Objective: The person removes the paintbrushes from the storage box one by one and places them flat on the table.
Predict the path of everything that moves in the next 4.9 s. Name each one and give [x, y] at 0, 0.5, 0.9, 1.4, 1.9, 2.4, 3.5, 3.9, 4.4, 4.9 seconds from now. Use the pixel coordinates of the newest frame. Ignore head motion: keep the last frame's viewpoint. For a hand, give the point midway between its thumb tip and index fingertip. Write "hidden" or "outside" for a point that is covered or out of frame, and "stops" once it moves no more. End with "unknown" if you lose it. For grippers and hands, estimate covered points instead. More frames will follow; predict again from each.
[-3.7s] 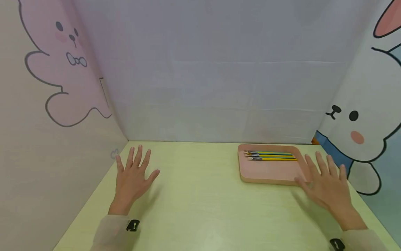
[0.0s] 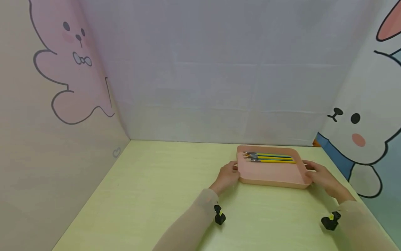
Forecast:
pink plastic tray: [273, 167] [266, 167] [259, 169] [250, 171] [240, 173] [232, 176] [223, 181] [222, 182] stops
wide yellow paintbrush: [271, 161] [264, 162] [258, 163] [250, 164] [242, 167] [234, 169] [226, 174] [225, 174] stops
left hand: [238, 167] [230, 168] [223, 169] [214, 170] [205, 173] [197, 176] [188, 182] [187, 183] stops
right hand: [305, 166] [298, 167] [290, 169] [281, 170] [271, 172] [264, 176] [255, 179] [253, 180] stops

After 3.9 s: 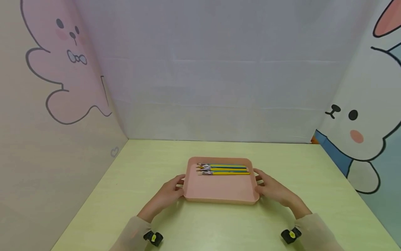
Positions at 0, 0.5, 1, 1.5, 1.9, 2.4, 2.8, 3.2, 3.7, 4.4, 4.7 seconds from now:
right hand: [252, 179] [251, 179] [249, 179] [251, 177] [252, 169] [242, 163] [237, 162] [232, 163] [227, 165] [221, 173] [219, 175]

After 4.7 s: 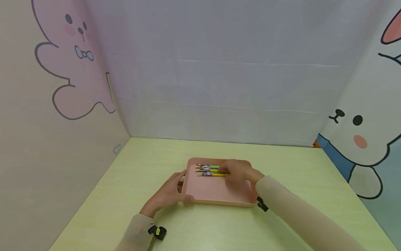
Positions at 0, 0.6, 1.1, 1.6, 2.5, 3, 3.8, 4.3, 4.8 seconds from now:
wide yellow paintbrush: [223, 175] [223, 177] [223, 178] [223, 177] [227, 167] [243, 162] [275, 164] [281, 167] [281, 169]
right hand: [222, 175] [223, 177] [223, 177] [223, 177] [226, 167] [244, 163] [275, 165] [280, 168] [280, 170]

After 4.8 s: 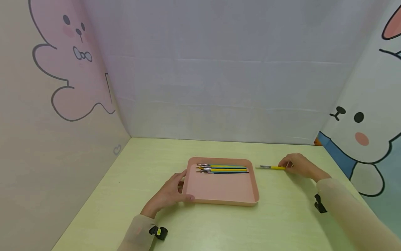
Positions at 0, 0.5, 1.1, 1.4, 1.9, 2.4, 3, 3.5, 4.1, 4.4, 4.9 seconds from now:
right hand: [281, 169] [281, 169] [280, 168] [279, 167] [271, 162] [252, 159] [229, 169] [222, 174] [222, 177] [223, 176] [225, 175]

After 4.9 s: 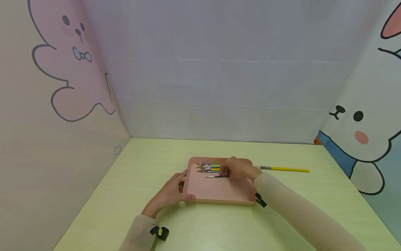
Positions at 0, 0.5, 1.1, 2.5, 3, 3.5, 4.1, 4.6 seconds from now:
thin dark blue paintbrush: [227, 176] [229, 172] [239, 162] [282, 168] [283, 170] stops
right hand: [226, 175] [226, 171] [236, 163] [277, 168] stops

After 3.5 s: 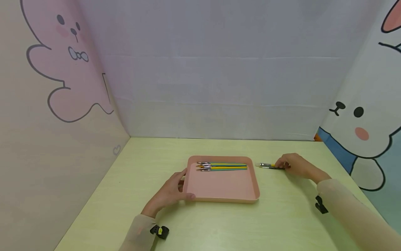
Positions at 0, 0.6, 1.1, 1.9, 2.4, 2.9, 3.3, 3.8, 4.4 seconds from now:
right hand: [279, 169] [279, 169] [278, 166] [250, 157] [232, 159] [223, 164] [221, 168] [221, 170] [220, 173]

